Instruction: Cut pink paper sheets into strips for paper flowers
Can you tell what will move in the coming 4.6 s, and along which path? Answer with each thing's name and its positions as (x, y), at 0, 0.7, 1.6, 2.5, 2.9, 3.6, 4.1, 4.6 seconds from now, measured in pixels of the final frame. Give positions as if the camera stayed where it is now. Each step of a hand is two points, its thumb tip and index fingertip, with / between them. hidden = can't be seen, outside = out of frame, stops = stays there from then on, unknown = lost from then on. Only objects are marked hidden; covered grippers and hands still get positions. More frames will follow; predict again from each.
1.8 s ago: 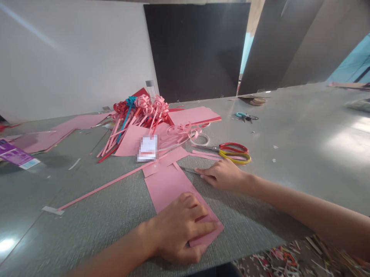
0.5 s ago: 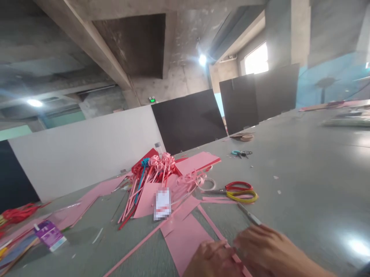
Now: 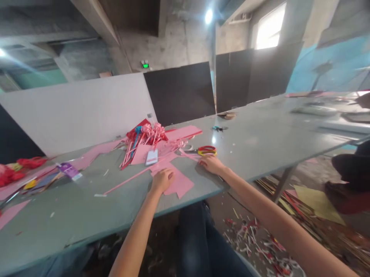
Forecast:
notched pink paper sheet: (176, 182) (176, 191) (179, 191) (171, 188) (171, 185) (168, 181) (161, 182) (170, 185)
black and silver craft knife: (194, 158) (221, 175) (212, 159) (175, 168) (179, 156) hidden hidden (164, 169)
left hand: (174, 177)/(177, 176) (175, 180)/(178, 179) (176, 179)/(179, 178) (167, 173)/(165, 171) (168, 171)/(165, 168) (170, 166)/(170, 166) (172, 160)/(173, 163) (176, 156)/(177, 158)
right hand: (204, 165)/(201, 166) (209, 164)/(208, 162) (210, 160)/(209, 155) (175, 172)/(175, 169) (180, 160)/(181, 158) (185, 156)/(187, 158) (197, 142)/(197, 144) (189, 150)/(190, 152)

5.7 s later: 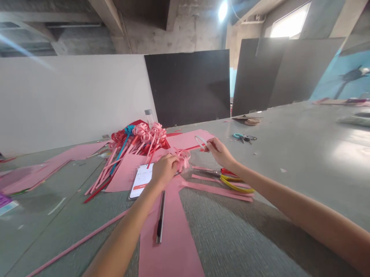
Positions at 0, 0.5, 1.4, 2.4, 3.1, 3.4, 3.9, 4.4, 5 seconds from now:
white tape roll: (202, 143) (195, 154) (195, 156) (197, 155) (212, 159) stops
keys with teal keychain: (244, 138) (244, 138) (244, 138) (244, 138) (237, 136) (236, 138) (190, 144) (195, 149) (200, 154)
left hand: (175, 163)/(180, 162) (173, 166)/(178, 166) (166, 166)/(173, 165) (167, 158)/(167, 156) (172, 164)/(176, 166) (173, 166)/(176, 165) (172, 165)/(176, 161) (172, 163)/(174, 159) (173, 163)/(176, 161)
right hand: (209, 143)/(207, 146) (201, 155)/(199, 158) (201, 159)/(199, 162) (203, 157)/(200, 159) (233, 140)/(234, 135) (237, 143)/(236, 145) (192, 140)/(193, 139) (195, 146)/(195, 144) (205, 147)/(206, 147)

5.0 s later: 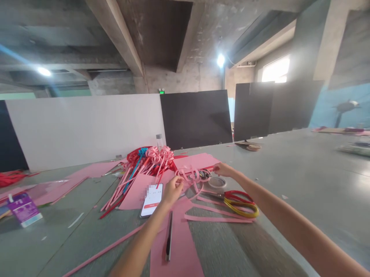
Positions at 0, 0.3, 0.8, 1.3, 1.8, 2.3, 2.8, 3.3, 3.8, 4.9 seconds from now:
white tape roll: (217, 182) (216, 182) (210, 196) (208, 246) outside (204, 248) (192, 248) outside (221, 257) (226, 259)
left hand: (182, 183)/(185, 182) (185, 186)/(188, 185) (184, 216)/(187, 204) (200, 261)/(193, 228) (202, 258)/(205, 256) (189, 234)/(191, 232) (193, 237)/(197, 256) (199, 255)/(208, 261) (202, 265)/(208, 243) outside/(219, 270)
right hand: (211, 169)/(211, 170) (222, 186)/(222, 187) (218, 208)/(218, 209) (222, 274)/(207, 276) outside (232, 255)/(228, 254) (229, 261)/(225, 250) outside/(233, 273) outside outside

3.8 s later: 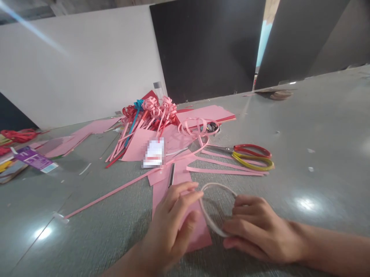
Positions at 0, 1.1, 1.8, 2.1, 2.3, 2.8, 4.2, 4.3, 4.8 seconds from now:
white tape roll: (220, 209) (225, 210) (222, 204) (221, 204) (221, 204) (223, 200) (223, 194) (223, 194) (224, 198)
left hand: (198, 217)/(207, 199) (218, 245)/(216, 224) (207, 224)/(207, 216) (205, 225)/(205, 223) (203, 223)/(205, 227) (200, 223)/(204, 227) (200, 228)/(206, 228) (199, 227)/(207, 226) (205, 231)/(201, 222)
right hand: (228, 244)/(226, 239) (226, 247)/(212, 247) (217, 233)/(212, 234) (217, 233)/(212, 234) (217, 231)/(213, 234) (217, 225)/(215, 229) (223, 215)/(218, 215) (222, 215)/(217, 215) (222, 218)/(216, 218)

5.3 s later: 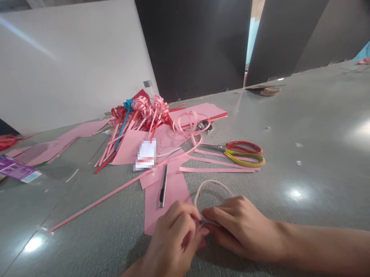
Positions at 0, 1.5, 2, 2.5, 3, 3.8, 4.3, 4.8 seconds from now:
white tape roll: (214, 201) (239, 154) (267, 151) (289, 149) stops
right hand: (211, 227)/(211, 230) (245, 161)/(240, 161) unknown

